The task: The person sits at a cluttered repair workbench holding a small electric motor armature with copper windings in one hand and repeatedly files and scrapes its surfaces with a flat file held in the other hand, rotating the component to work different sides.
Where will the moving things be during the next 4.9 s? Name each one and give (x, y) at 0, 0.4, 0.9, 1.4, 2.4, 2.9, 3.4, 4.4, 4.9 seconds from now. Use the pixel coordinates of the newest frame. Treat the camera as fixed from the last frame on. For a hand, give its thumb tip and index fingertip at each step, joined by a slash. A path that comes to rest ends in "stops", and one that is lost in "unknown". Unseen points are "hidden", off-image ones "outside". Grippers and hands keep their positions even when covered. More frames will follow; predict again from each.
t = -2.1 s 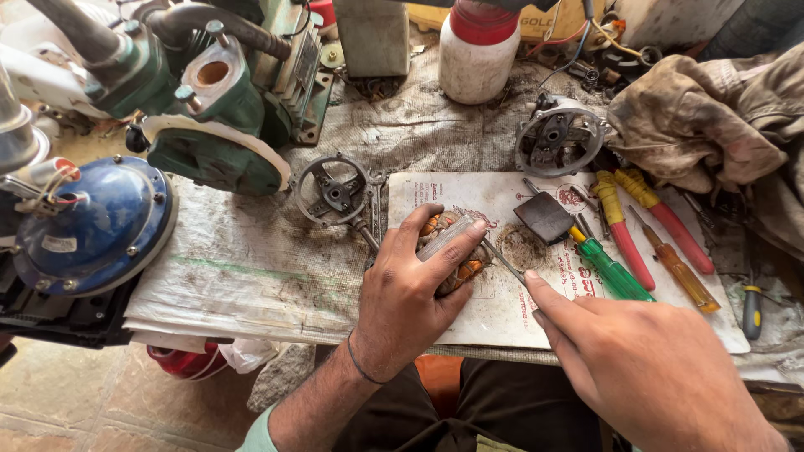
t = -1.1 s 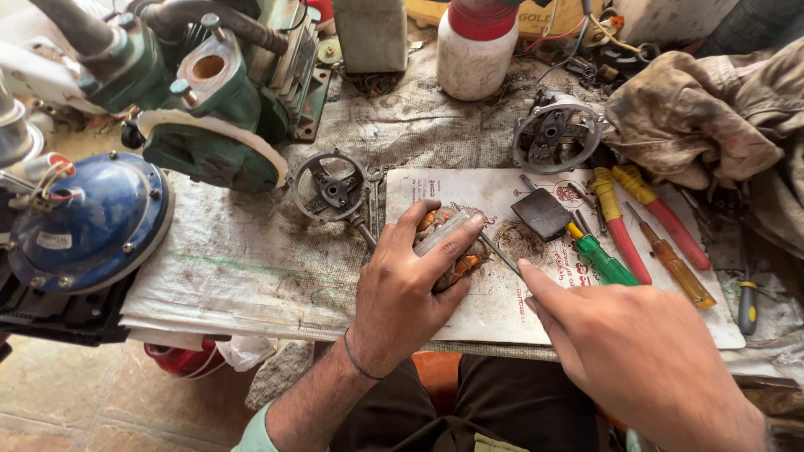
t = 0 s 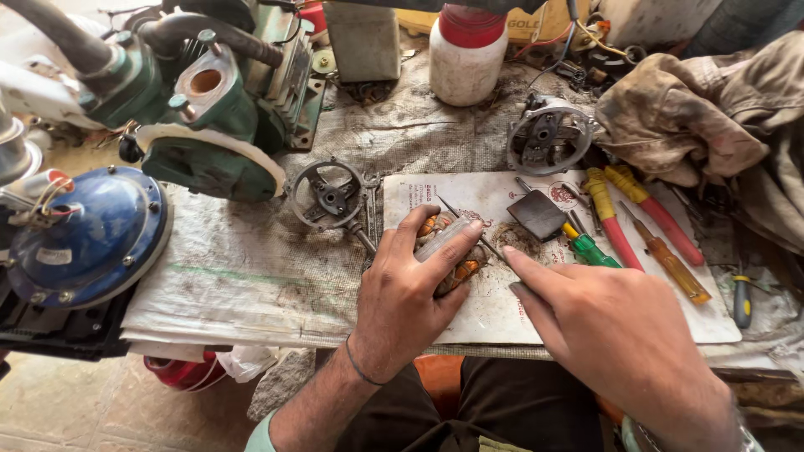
small motor armature with copper windings: (448, 247) (443, 246) (442, 249) (439, 255) (431, 266) (413, 272) (434, 263) (442, 267) (442, 268)
thin file with grey and yellow handle: (500, 256) (530, 298) (522, 288) (574, 313) (509, 313) (542, 329) (510, 301) (472, 279) (458, 280)
left hand: (464, 288)/(479, 224) (460, 286)/(474, 222) (461, 288)/(474, 226) (474, 298)/(393, 204) (469, 297)/(385, 199) (456, 292)/(349, 200) (473, 298)/(386, 203) (455, 310)/(415, 244) (461, 307)/(417, 249)
right hand: (533, 312)/(525, 268) (525, 318)/(548, 297) (533, 323)/(553, 303) (593, 356)/(596, 318) (529, 358)/(526, 313) (566, 374)/(567, 335) (545, 368)/(525, 302) (493, 338)/(481, 283) (474, 339)/(468, 289)

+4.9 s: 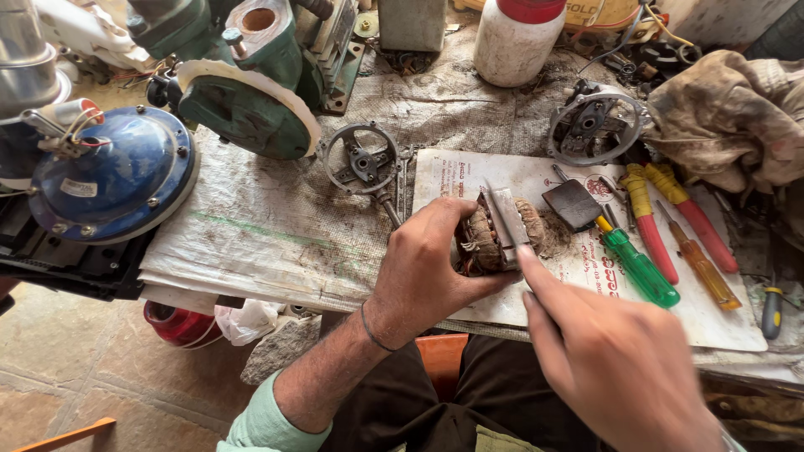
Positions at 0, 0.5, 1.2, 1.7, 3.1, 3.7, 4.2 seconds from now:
small motor armature with copper windings: (500, 232) (503, 229) (509, 231) (510, 231) (516, 227) stops
thin file with grey and yellow handle: (516, 246) (519, 256) (528, 265) (528, 255) (537, 254) (545, 260) (558, 259)
left hand: (515, 275)/(476, 210) (512, 272)/(478, 211) (516, 275)/(486, 211) (520, 274)/(491, 212) (525, 269)/(495, 204) (523, 268)/(494, 204) (523, 269)/(494, 196)
right hand: (528, 307)/(526, 255) (525, 311)/(519, 256) (557, 341)/(554, 287) (558, 336)/(549, 282) (569, 332)/(557, 271) (572, 335)/(561, 275) (602, 342)/(583, 281)

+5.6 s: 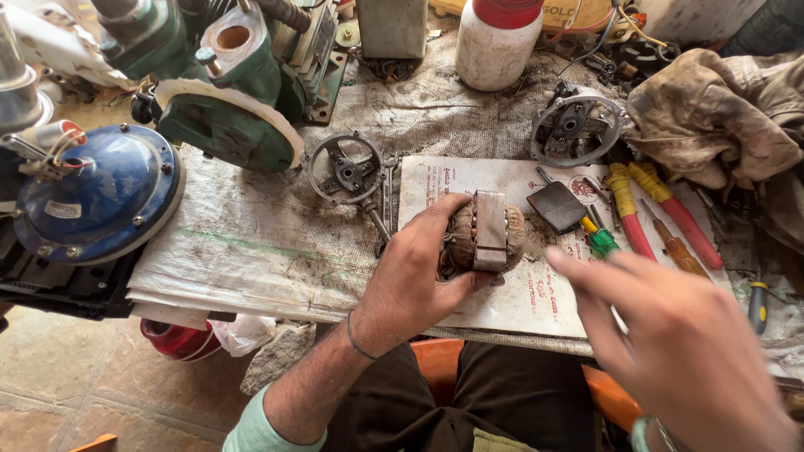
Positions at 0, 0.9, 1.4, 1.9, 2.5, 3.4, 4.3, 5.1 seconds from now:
small motor armature with copper windings: (485, 234) (485, 237) (483, 236) (483, 236) (487, 238) (506, 235) (520, 235) (513, 234)
thin file with grey and yellow handle: hidden (535, 243) (537, 260) (533, 255) (617, 261) (582, 276) (583, 261) (571, 258)
dirty beige cloth: (729, 116) (729, 116) (729, 116) (729, 116) (729, 116) (729, 116) outside (754, 122)
left hand: (493, 277)/(468, 196) (496, 281)/(469, 197) (494, 281)/(467, 200) (491, 278)/(467, 199) (497, 283)/(466, 205) (530, 277)/(562, 245) (494, 249)/(505, 235) (486, 244)/(499, 232)
right hand: (569, 283)/(545, 238) (579, 290)/(556, 248) (585, 311)/(557, 268) (580, 307)/(555, 266) (627, 280)/(614, 240) (589, 305)/(580, 247) outside (584, 377)/(566, 359)

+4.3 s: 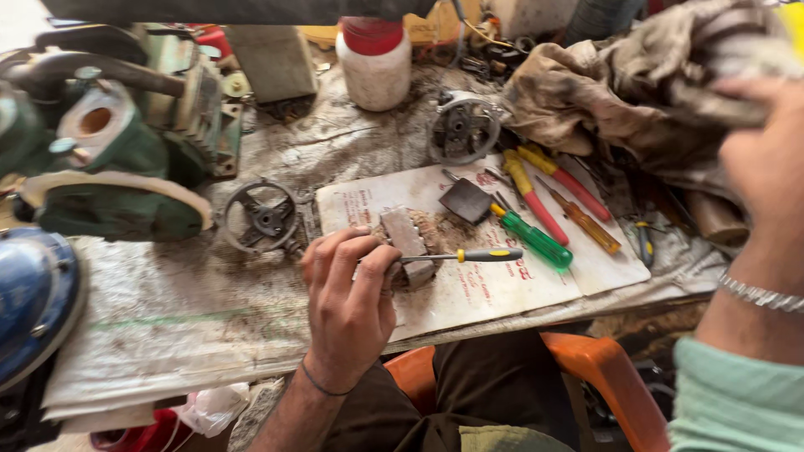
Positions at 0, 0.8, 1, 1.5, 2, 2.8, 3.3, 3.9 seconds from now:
small motor armature with copper windings: (407, 246) (406, 245) (393, 248) (385, 256) (384, 256) (376, 261) (377, 262) (347, 286)
thin file with grey and yellow handle: (465, 255) (458, 254) (444, 256) (420, 246) (417, 245) (413, 250) (414, 248) (385, 269)
dirty beige cloth: (641, 85) (381, 184) stops
left hand: (389, 265)/(392, 251) (385, 260)/(391, 247) (374, 264)/(375, 248) (354, 260)/(353, 247) (353, 259)/(351, 248) (347, 266)/(343, 251) (348, 266)/(344, 252) (320, 282)/(316, 268)
right hand: (741, 137)/(738, 79) (534, 348)/(516, 336) (530, 350)/(511, 340) (529, 352)/(507, 342) (529, 356)/(505, 347) (523, 356)/(507, 353) (511, 359)/(499, 360) outside/(164, 434)

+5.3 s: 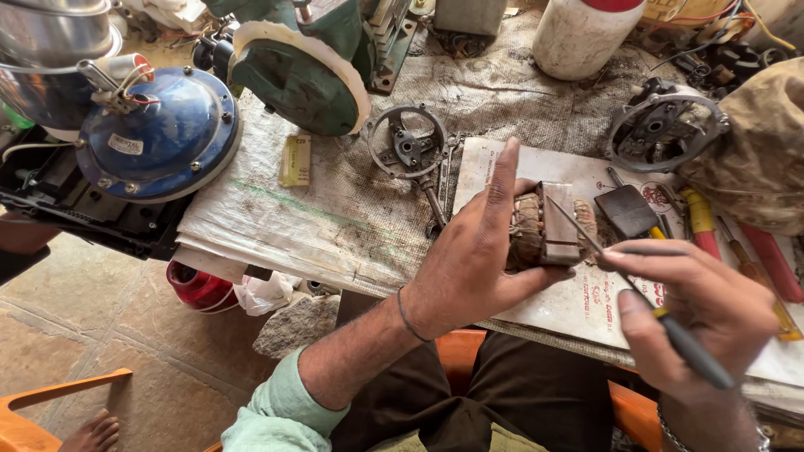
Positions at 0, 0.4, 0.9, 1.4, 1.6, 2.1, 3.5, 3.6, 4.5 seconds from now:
thin file with grey and yellow handle: (643, 299) (614, 300) (611, 305) (623, 309) (628, 306) (646, 300) (652, 291) (638, 277) (639, 282)
right hand: (627, 286)/(622, 253) (600, 284)/(602, 265) (601, 280)/(604, 267) (606, 271)/(609, 260) (610, 274)/(612, 258) (630, 272)/(626, 259) (635, 272)/(629, 260) (630, 273)/(623, 257) (623, 273)/(623, 263)

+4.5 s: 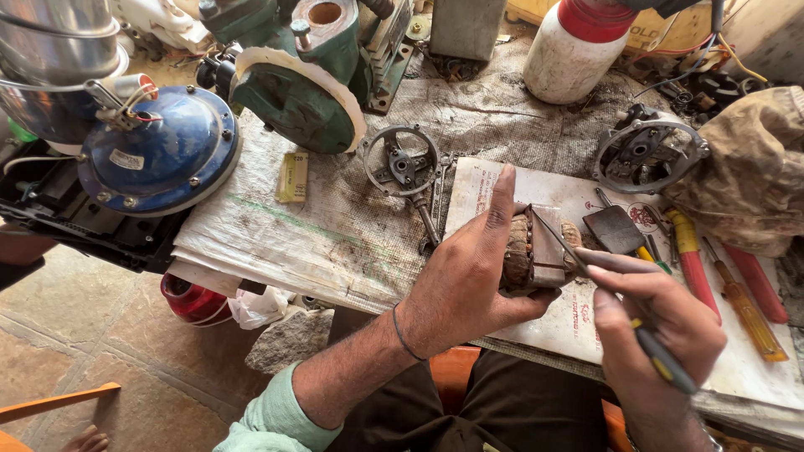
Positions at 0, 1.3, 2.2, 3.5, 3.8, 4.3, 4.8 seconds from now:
thin file with grey and yellow handle: (618, 303) (603, 313) (621, 315) (628, 324) (630, 324) (635, 326) (635, 336)
right hand: (603, 293)/(603, 283) (579, 289)/(586, 272) (593, 293)/(599, 275) (596, 289)/(601, 278) (602, 299)/(606, 288) (610, 305)/(612, 296) (613, 310)/(611, 299)

